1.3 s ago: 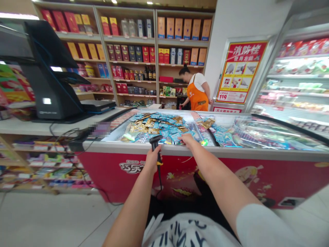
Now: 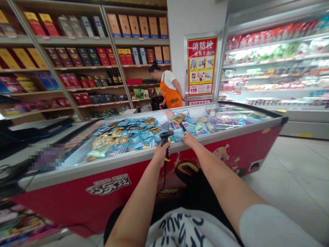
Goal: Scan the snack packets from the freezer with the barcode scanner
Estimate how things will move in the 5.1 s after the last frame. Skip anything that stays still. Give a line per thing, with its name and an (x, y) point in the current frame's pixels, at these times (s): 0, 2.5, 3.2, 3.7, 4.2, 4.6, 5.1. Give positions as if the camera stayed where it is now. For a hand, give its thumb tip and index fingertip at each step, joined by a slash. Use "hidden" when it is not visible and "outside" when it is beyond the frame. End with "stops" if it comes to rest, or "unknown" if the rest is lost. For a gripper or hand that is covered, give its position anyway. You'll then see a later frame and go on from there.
black and yellow barcode scanner: (166, 140) (131, 149) (130, 153) (149, 148) (164, 144) (163, 145) (166, 146)
blue snack packet: hidden (163, 128) (166, 134) (174, 136) (178, 135) (182, 133) (182, 134)
left hand: (171, 141)/(169, 146) (137, 149)/(136, 154) (135, 150)/(135, 156) (154, 147)/(153, 153) (169, 145)/(167, 151) (169, 146)/(167, 152) (171, 148)/(168, 153)
right hand: (180, 139)/(183, 136) (162, 134)/(166, 130) (166, 137)/(167, 136) (176, 138)/(178, 136) (180, 137)/(181, 135) (185, 136)/(186, 133) (185, 136)/(187, 133)

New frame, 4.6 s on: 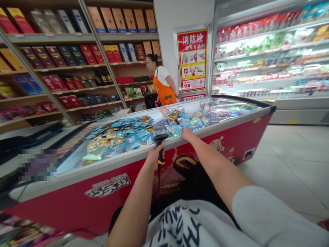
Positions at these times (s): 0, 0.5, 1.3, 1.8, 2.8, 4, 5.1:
black and yellow barcode scanner: (159, 142) (162, 143) (163, 143) (161, 141) (160, 141) (132, 146) (117, 154)
blue snack packet: (177, 130) (178, 130) (178, 130) (178, 130) (178, 130) (184, 123) hidden
left hand: (165, 143)/(163, 149) (167, 144)/(165, 150) (168, 145)/(166, 151) (166, 144)/(166, 149) (165, 145)/(164, 150) (138, 145)/(138, 150) (123, 152)/(125, 158)
right hand: (180, 132)/(182, 129) (180, 132)/(182, 129) (181, 132)/(183, 129) (180, 132)/(182, 129) (180, 132)/(182, 129) (185, 126)/(189, 126) (145, 137)/(151, 132)

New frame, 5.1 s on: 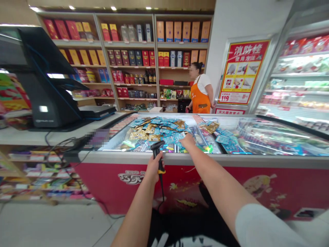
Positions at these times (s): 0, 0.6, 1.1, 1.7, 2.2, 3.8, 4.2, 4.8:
black and yellow barcode scanner: (157, 150) (176, 149) (198, 147) (203, 147) (203, 146) (168, 143) (166, 147) (173, 151)
blue snack packet: (178, 138) (205, 138) (209, 142) (210, 141) (210, 140) hidden hidden hidden
left hand: (164, 151)/(162, 156) (182, 150)/(179, 155) (205, 148)/(200, 153) (210, 149)/(205, 152) (211, 149)/(206, 152) (174, 144)/(173, 147) (173, 147)/(171, 150) (181, 150)/(178, 153)
right hand: (179, 140)/(185, 137) (207, 139)/(208, 136) (212, 144)/(213, 141) stops

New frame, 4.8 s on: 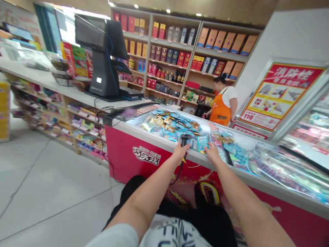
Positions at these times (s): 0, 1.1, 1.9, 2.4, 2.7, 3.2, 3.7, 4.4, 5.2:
black and yellow barcode scanner: (185, 142) (198, 145) (196, 146) (186, 143) (181, 141) (176, 139) (181, 141) (189, 143) (200, 145)
blue snack packet: (203, 143) (211, 146) (215, 146) (232, 147) (233, 146) (233, 146) (233, 146) hidden hidden
blue snack packet: hidden hidden hidden hidden hidden (184, 137) (197, 143) (205, 143) (207, 144)
left hand: (191, 144)/(188, 146) (205, 149)/(200, 151) (202, 149)/(198, 153) (192, 146)/(188, 149) (187, 144)/(183, 147) (182, 142)/(179, 144) (188, 144)/(183, 146) (195, 147)/(190, 149) (205, 151)/(200, 153)
right hand: (205, 147)/(207, 143) (214, 151)/(215, 148) (217, 150)/(219, 148) (227, 149)/(230, 145) (199, 139)/(197, 139) (184, 139)/(184, 136) (199, 144)/(200, 147) (202, 147)/(209, 143) (204, 148)/(209, 142)

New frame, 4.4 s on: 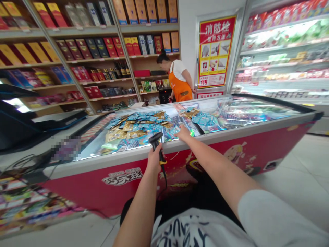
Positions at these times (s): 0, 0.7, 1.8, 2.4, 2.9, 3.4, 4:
black and yellow barcode scanner: (156, 143) (165, 139) (149, 140) (147, 141) (149, 141) (154, 141) (164, 142)
blue snack packet: (175, 130) (176, 129) (196, 116) hidden hidden hidden hidden
gold snack packet: hidden hidden hidden (165, 126) (170, 130) (173, 129) (173, 129)
left hand: (163, 143)/(161, 147) (172, 142)/(170, 145) (157, 140)/(155, 142) (154, 143)/(154, 143) (156, 142)/(155, 143) (161, 143)/(158, 142) (169, 149)/(165, 144)
right hand: (174, 135)/(179, 127) (176, 135)/(177, 127) (191, 119)/(193, 116) (165, 129)/(168, 128) (173, 134)/(175, 130) (177, 136)/(176, 129) (177, 134)/(177, 126)

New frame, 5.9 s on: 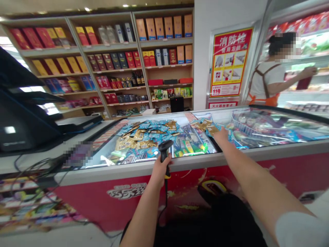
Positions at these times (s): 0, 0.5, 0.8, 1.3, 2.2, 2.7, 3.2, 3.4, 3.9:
black and yellow barcode scanner: (165, 151) (157, 138) (157, 131) (162, 123) (168, 125) (169, 126) (174, 123) stops
gold snack packet: (204, 134) (213, 130) stops
gold snack packet: hidden (171, 124) (171, 124) (171, 124) (178, 124) (180, 123) (183, 124) (182, 123) (181, 121)
left hand: (172, 155)/(170, 155) (164, 140)/(162, 140) (163, 131)/(161, 132) (167, 123)/(165, 124) (172, 125)/(171, 127) (173, 125)/(172, 128) (178, 124)/(176, 126) stops

